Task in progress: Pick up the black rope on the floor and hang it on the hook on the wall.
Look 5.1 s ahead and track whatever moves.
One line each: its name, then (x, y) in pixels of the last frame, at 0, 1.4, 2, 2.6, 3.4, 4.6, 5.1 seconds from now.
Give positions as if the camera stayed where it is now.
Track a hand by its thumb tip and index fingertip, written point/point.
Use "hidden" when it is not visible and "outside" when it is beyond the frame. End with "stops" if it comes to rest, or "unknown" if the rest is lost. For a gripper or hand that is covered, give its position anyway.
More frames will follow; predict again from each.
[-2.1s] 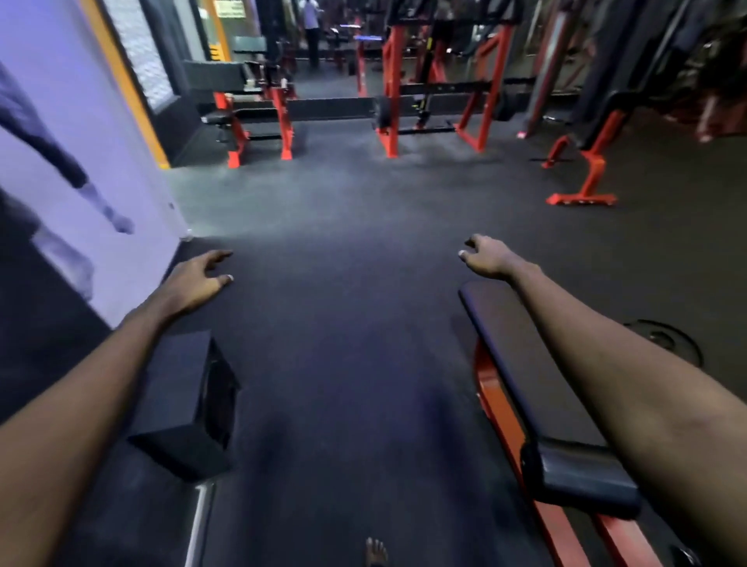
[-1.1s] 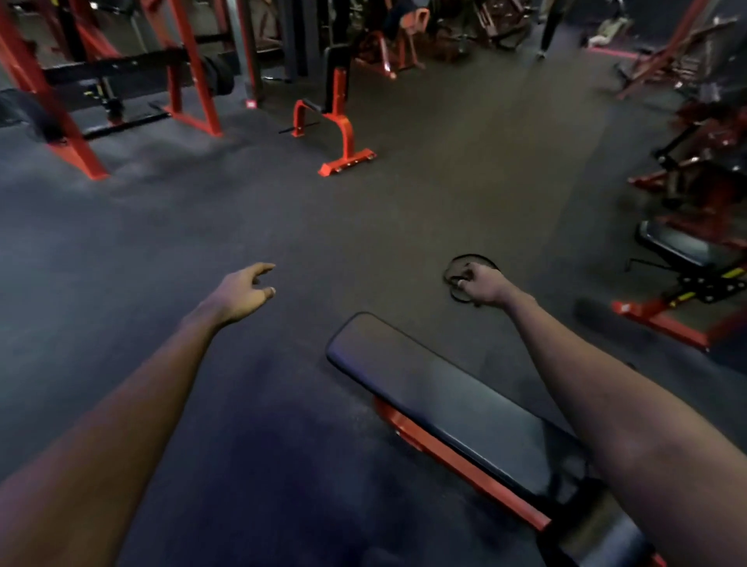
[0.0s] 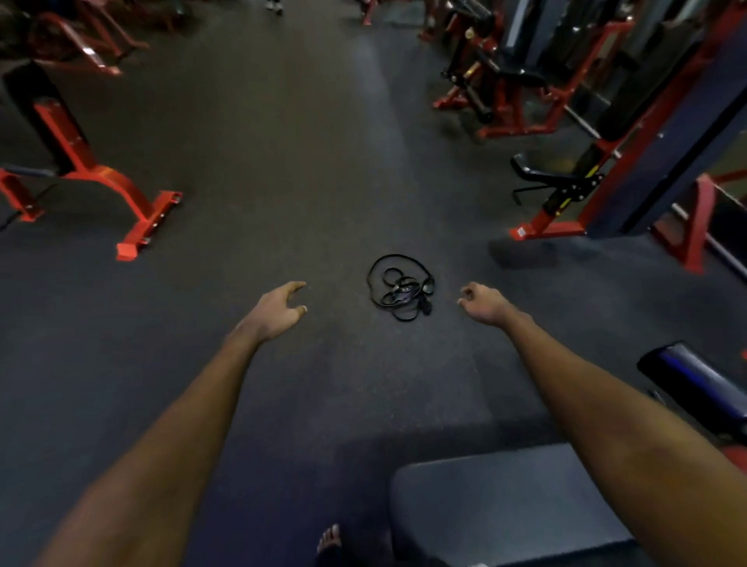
black band with white print: (404, 291) (404, 291) (404, 291) (404, 291) (403, 286) (411, 163) (418, 173)
left hand: (304, 306)/(303, 283) (365, 168)/(371, 169) (393, 166)/(402, 170) (387, 199)/(395, 206) (387, 280)/(393, 283) (431, 139)/(423, 137) unknown
right hand: (459, 299)/(464, 292) (421, 214)/(423, 222) (411, 205)/(409, 211) (372, 223)/(369, 225) (367, 279)/(370, 285) (365, 192)/(365, 186) (379, 159)/(378, 151)

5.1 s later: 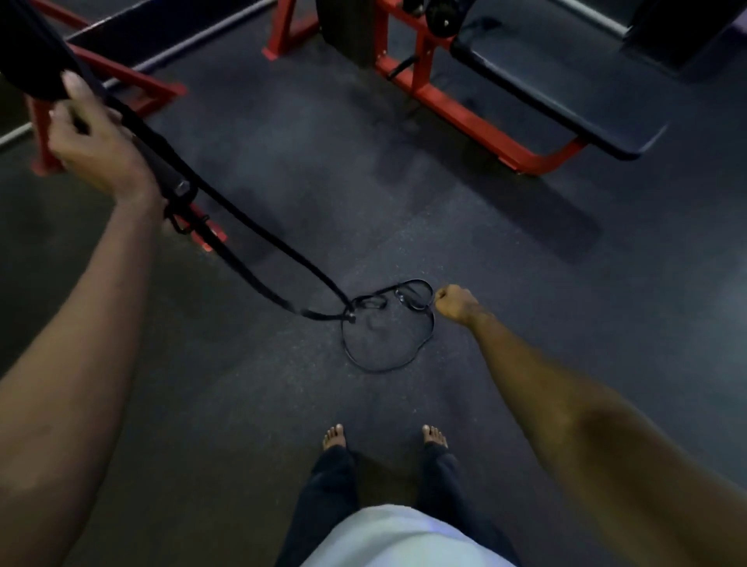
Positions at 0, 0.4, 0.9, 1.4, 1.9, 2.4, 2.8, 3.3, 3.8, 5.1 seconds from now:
black band with white print: (331, 299) (305, 310) (280, 321) (312, 336) (320, 333) (336, 269) (367, 217) (435, 199) (561, 175) outside
black band with knotted loops: (388, 325) (388, 325) (388, 325) (388, 322) (384, 318) (394, 290) (389, 241) (469, 228) (557, 208) outside
right hand: (444, 305)/(446, 304) (405, 329)/(407, 326) (389, 340)/(389, 343) (383, 373)/(385, 360) (380, 362)/(384, 362) (403, 280)/(402, 282) (406, 172)/(395, 164) (512, 58)/(532, 68) (737, 27)/(700, 57) outside

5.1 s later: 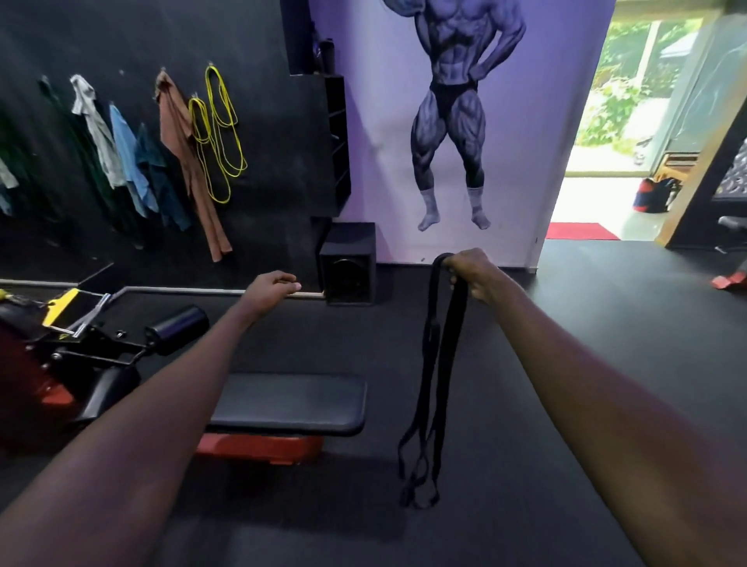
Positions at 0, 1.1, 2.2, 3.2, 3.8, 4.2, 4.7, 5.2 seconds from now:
black band with white print: (441, 362) (366, 210) (263, 167) (163, 151) (140, 136) (148, 132) (154, 136) (156, 141)
black band with knotted loops: (438, 374) (368, 214) (266, 169) (165, 153) (142, 138) (148, 135) (154, 138) (156, 143)
left hand: (298, 285)/(296, 281) (283, 174)/(279, 171) (201, 151)/(197, 149) (110, 133)/(107, 130) (104, 122)/(104, 119) (116, 116)/(117, 114) (127, 110)/(130, 108) (132, 111)/(135, 110)
right hand: (443, 266)/(447, 260) (356, 166)/(358, 162) (240, 124)/(245, 130) (140, 107)/(145, 112) (120, 96)/(127, 100) (140, 93)/(148, 96) (146, 97)/(154, 97) (150, 102)/(156, 102)

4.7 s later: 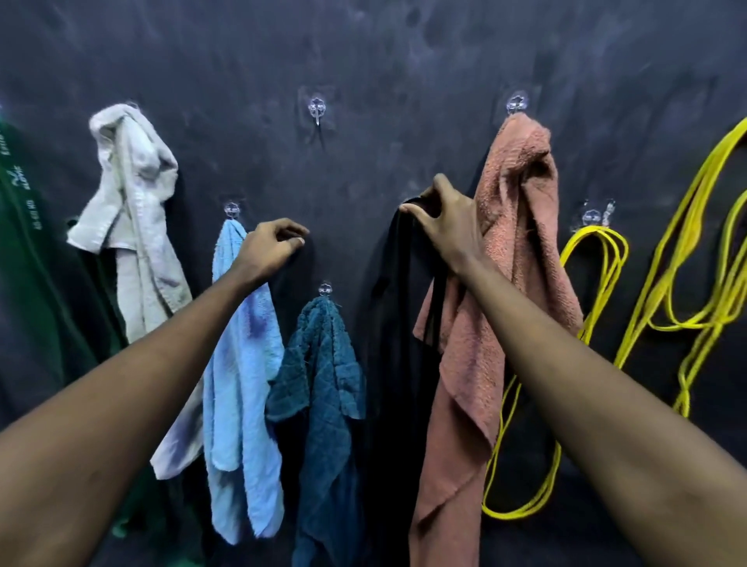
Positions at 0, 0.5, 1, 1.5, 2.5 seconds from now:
black band with white print: (397, 357) (398, 373) (396, 374) (397, 375) (399, 382)
black band with knotted loops: (399, 368) (401, 385) (398, 383) (399, 383) (402, 391)
left hand: (299, 246)/(310, 238) (313, 249)/(323, 245) (335, 252)/(342, 250) (405, 253)/(397, 235) (402, 261)/(391, 252)
right hand: (402, 206)/(429, 205) (404, 224)/(427, 226) (406, 231)/(423, 222) (426, 231)/(428, 221) (410, 252)/(431, 230)

